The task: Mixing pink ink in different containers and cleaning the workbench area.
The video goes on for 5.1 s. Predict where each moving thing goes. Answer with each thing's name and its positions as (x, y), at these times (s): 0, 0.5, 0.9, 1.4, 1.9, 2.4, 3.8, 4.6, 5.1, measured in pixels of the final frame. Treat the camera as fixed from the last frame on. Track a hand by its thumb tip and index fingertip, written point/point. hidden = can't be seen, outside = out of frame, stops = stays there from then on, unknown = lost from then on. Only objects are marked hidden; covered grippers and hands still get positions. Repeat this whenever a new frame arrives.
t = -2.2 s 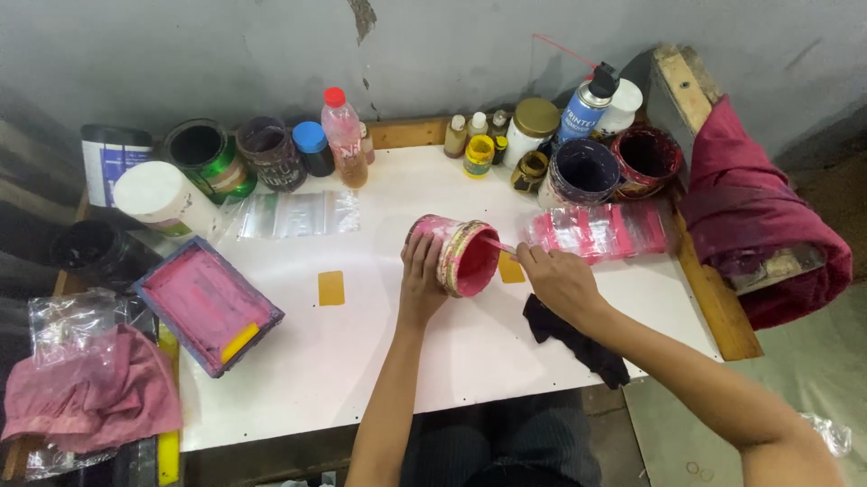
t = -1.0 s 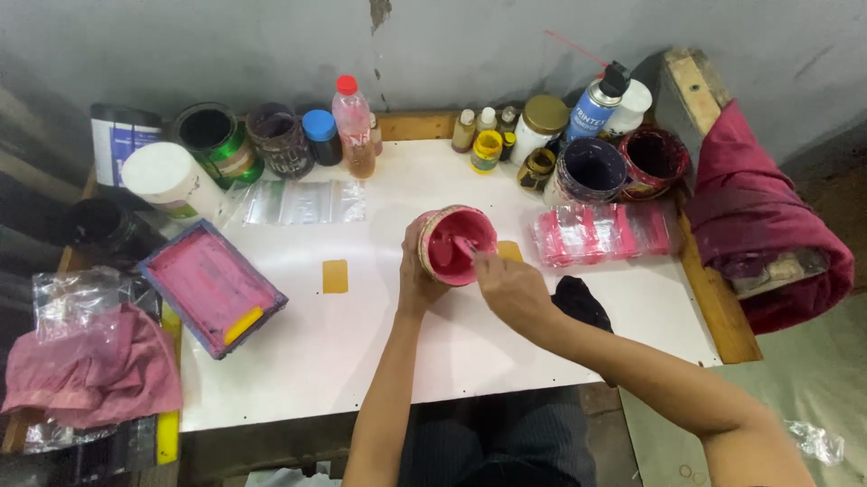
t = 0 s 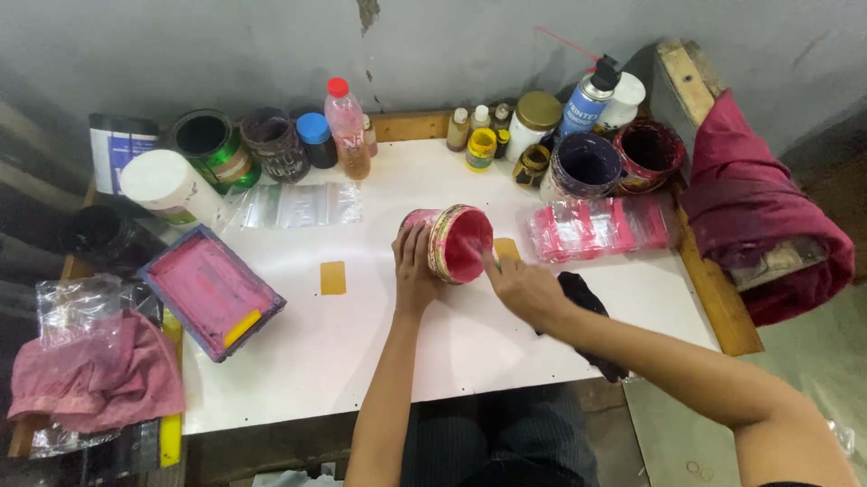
ink spatula with green handle: (481, 252) (481, 256) (463, 261) (465, 260) (485, 248) (487, 263) (495, 277) (490, 254) (447, 249)
left hand: (458, 259)/(429, 227) (458, 260)/(429, 224) (468, 263)/(422, 221) (467, 273)/(418, 224) (464, 266)/(432, 228) (466, 271)/(437, 229) (461, 262)/(439, 230) (470, 272)/(436, 227) (465, 260)/(411, 223)
right hand: (509, 269)/(489, 256) (511, 277)/(494, 265) (483, 269)/(474, 268) (488, 283)/(479, 272) (513, 263)/(494, 248) (503, 276)/(498, 267) (524, 291)/(520, 289) (521, 277)/(510, 265) (475, 272)/(463, 255)

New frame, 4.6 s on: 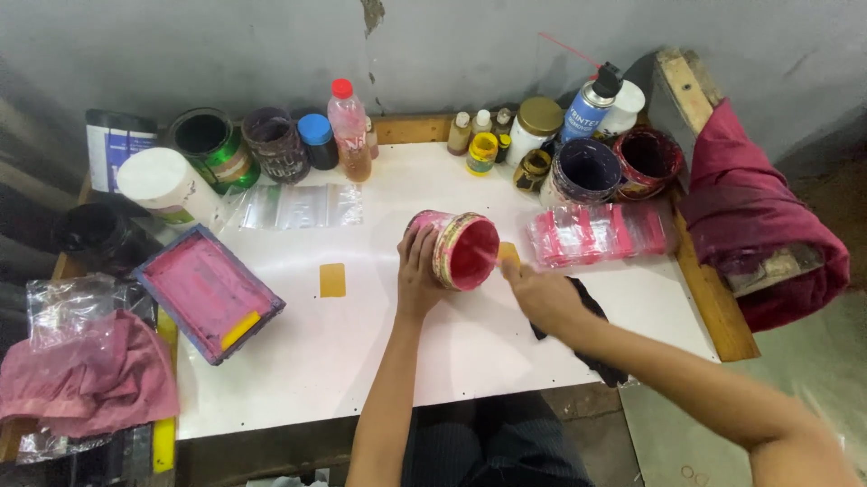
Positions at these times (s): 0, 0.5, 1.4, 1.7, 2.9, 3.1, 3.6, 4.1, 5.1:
ink spatula with green handle: (492, 258) (449, 253) (443, 247) (473, 226) (473, 280) (473, 277) (483, 288) (494, 284) (458, 256)
left hand: (472, 276)/(438, 231) (467, 264)/(414, 226) (479, 296)/(432, 230) (475, 284)/(419, 223) (462, 271)/(430, 231) (464, 274)/(426, 230) (465, 273)/(441, 237) (464, 272)/(442, 236) (472, 277)/(422, 229)
right hand: (522, 281)/(511, 270) (476, 276)/(464, 259) (467, 251)/(466, 252) (501, 222)/(500, 229) (483, 288)/(491, 301) (492, 286)/(479, 282) (500, 299)/(492, 295) (516, 298)/(507, 292) (479, 284)/(472, 277)

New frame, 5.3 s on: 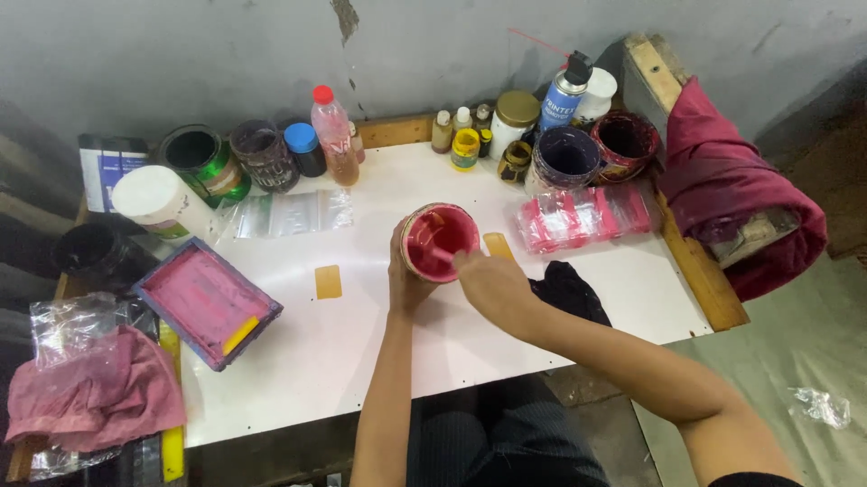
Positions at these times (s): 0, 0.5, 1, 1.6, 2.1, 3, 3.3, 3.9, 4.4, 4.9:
ink spatula with green handle: (447, 257) (458, 269) (471, 258) (477, 260) (459, 266) (475, 266) (477, 260) (483, 265) (474, 272) (490, 264)
left hand: (460, 266)/(406, 222) (464, 269)/(413, 221) (459, 266)/(412, 224) (461, 272)/(427, 227) (462, 260)/(415, 220) (459, 275)/(422, 228) (458, 277)/(422, 228) (459, 269)/(430, 230) stops
right hand: (477, 272)/(470, 274) (481, 279)/(478, 283) (495, 272)/(489, 272) (503, 277)/(489, 270) (483, 273)/(476, 276) (502, 281)/(497, 274) (508, 280)/(500, 270) (516, 285)/(505, 276) (508, 295)/(493, 283) (515, 285)/(497, 272)

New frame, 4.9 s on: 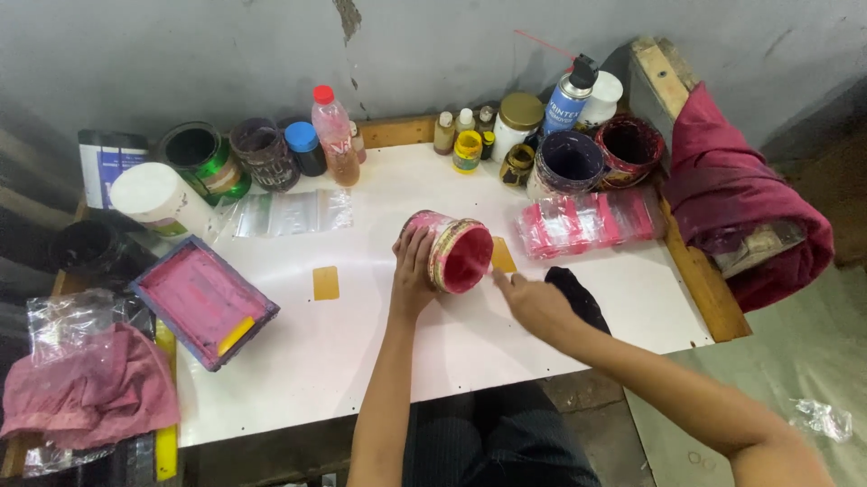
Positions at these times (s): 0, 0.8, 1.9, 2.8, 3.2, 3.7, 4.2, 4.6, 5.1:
ink spatula with green handle: (490, 269) (489, 254) (473, 252) (445, 260) (454, 232) (453, 222) (456, 259) (474, 261) (478, 250)
left hand: (454, 266)/(433, 233) (448, 258)/(431, 230) (460, 268)/(409, 222) (464, 275)/(409, 224) (474, 295)/(430, 224) (469, 279)/(411, 223) (461, 274)/(420, 216) (463, 275)/(416, 229) (452, 270)/(426, 235)
right hand: (515, 291)/(497, 277) (519, 278)/(505, 261) (503, 276)/(499, 262) (475, 267)/(477, 271) (468, 229)/(471, 231) (475, 225)/(478, 235) (479, 268)/(474, 269) (501, 275)/(492, 273) (501, 267)/(495, 267)

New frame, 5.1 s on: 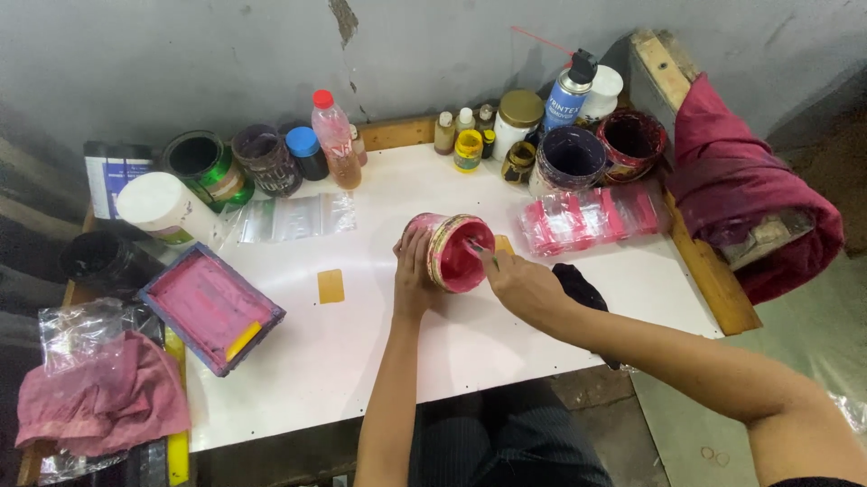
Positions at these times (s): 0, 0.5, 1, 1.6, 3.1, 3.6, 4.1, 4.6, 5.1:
ink spatula with green handle: (478, 249) (479, 256) (465, 273) (483, 257) (496, 250) (477, 281) (489, 252) (493, 256) (488, 269)
right hand: (502, 265)/(496, 265) (509, 269)/(500, 267) (489, 283)/(482, 283) (502, 276)/(508, 269) (540, 273)/(520, 253) (498, 295)/(494, 304) (523, 280)/(516, 269) (525, 280)/(515, 270) (527, 293)/(517, 282)

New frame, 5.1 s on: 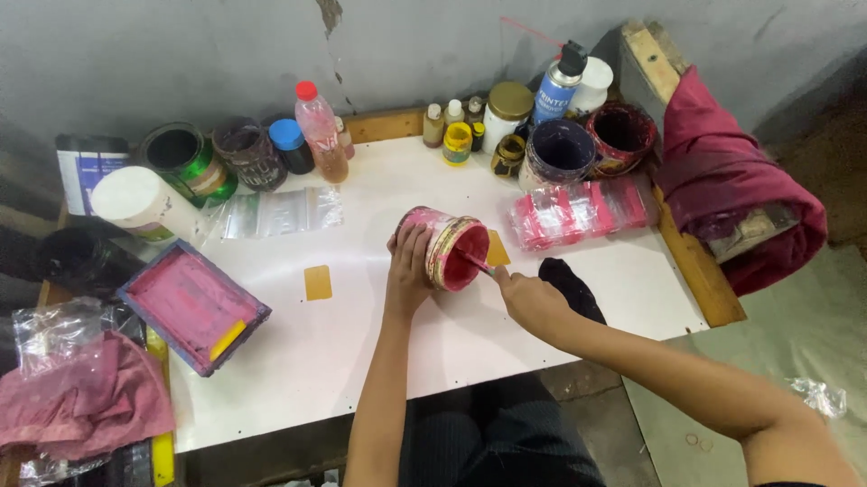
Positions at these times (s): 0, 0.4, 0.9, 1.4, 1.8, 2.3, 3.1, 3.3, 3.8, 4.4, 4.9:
ink spatula with green handle: (478, 264) (472, 283) (454, 271) (458, 270) (460, 267) (437, 269) hidden hidden hidden hidden (435, 243)
left hand: (445, 259)/(427, 230) (444, 260)/(431, 233) (443, 259)/(403, 226) (447, 267)/(405, 227) (445, 264)/(407, 226) (448, 258)/(402, 225) (458, 282)/(410, 227) (457, 288)/(420, 233) (465, 276)/(402, 223) (464, 283)/(410, 228) (452, 261)/(396, 226)
right hand: (517, 288)/(507, 276) (490, 298)/(492, 311) (478, 289)/(467, 286) (488, 288)/(483, 277) (494, 288)/(487, 277) (466, 293)/(453, 281) (443, 208)/(449, 209) (423, 229)/(429, 233) (461, 217)/(470, 225) (424, 237)/(438, 243) (447, 265)/(449, 268)

